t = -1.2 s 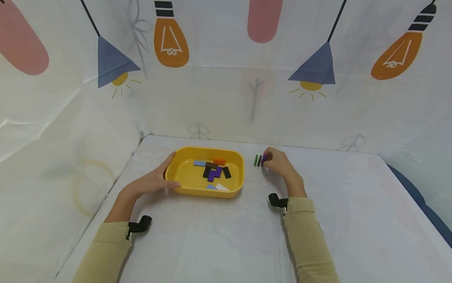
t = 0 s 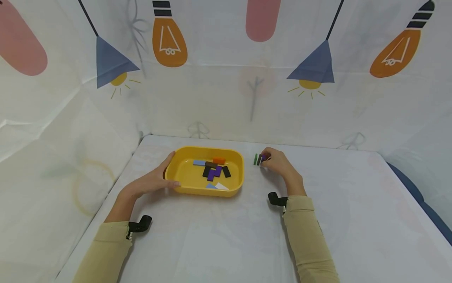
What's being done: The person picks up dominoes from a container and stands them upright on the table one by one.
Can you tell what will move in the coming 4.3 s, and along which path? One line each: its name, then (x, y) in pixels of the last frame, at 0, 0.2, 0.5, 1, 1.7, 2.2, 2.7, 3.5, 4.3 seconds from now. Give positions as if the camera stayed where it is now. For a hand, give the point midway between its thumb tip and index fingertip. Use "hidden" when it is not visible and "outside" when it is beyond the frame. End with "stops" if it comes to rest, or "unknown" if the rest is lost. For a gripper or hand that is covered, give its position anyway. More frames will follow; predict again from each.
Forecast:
right hand: (263, 161) (263, 161) (265, 159) (267, 150) (247, 150) (235, 155) (223, 163) (221, 171) (223, 176)

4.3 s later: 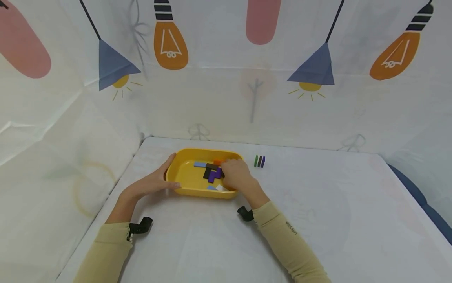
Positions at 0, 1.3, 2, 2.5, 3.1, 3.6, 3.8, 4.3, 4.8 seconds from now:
black domino: (222, 174) (223, 173) (224, 171) (225, 166) (231, 159) (241, 154) (246, 152) (257, 153) (262, 153)
right hand: (224, 177) (225, 178) (222, 175) (225, 173) (231, 164) (241, 157) (247, 155) (259, 154) (265, 154)

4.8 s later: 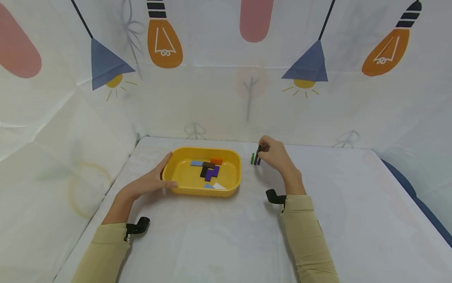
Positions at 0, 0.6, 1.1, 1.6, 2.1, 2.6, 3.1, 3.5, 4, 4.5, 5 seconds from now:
black domino: (258, 150) (264, 150) (264, 154) (263, 158) stops
right hand: (262, 151) (266, 151) (267, 155) (266, 158) (266, 159) (265, 158) (266, 157) (268, 154) (270, 149) (265, 145) (254, 147)

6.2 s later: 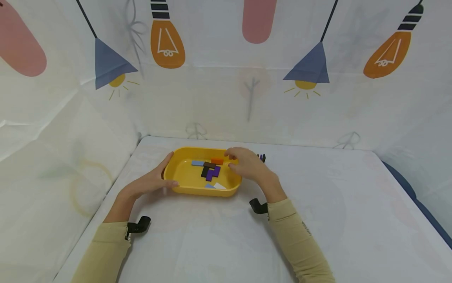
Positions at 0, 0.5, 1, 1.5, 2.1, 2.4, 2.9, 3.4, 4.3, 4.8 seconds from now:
white domino: (220, 186) (220, 186) (220, 186) (217, 186) (218, 185) (219, 184) (223, 183) (221, 182) (220, 177) (221, 172)
right hand: (227, 162) (219, 171) (218, 181) (219, 187) (218, 187) (221, 185) (227, 185) (224, 183) (221, 180) (222, 176)

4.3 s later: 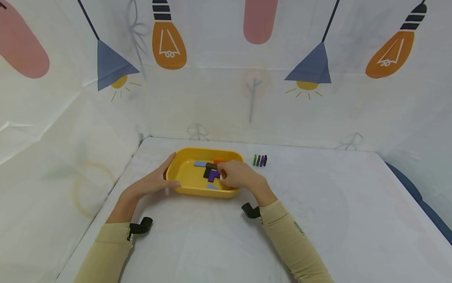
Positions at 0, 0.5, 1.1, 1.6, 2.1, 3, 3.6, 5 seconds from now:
white domino: (221, 178) (223, 173) (225, 169) (231, 161) (238, 157) (256, 151) (266, 150) (270, 157)
right hand: (223, 181) (224, 177) (227, 173) (232, 166) (239, 161) (256, 153) (266, 151) (272, 158)

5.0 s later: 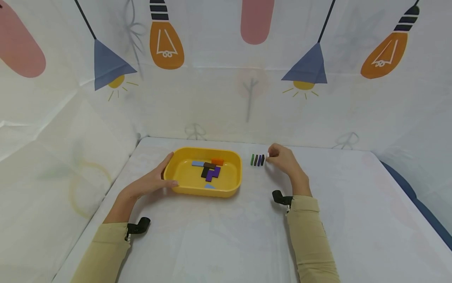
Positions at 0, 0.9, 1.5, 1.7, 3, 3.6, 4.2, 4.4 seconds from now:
right hand: (270, 158) (269, 160) (270, 158) (271, 157) (248, 150) (220, 167) (206, 184) (206, 186)

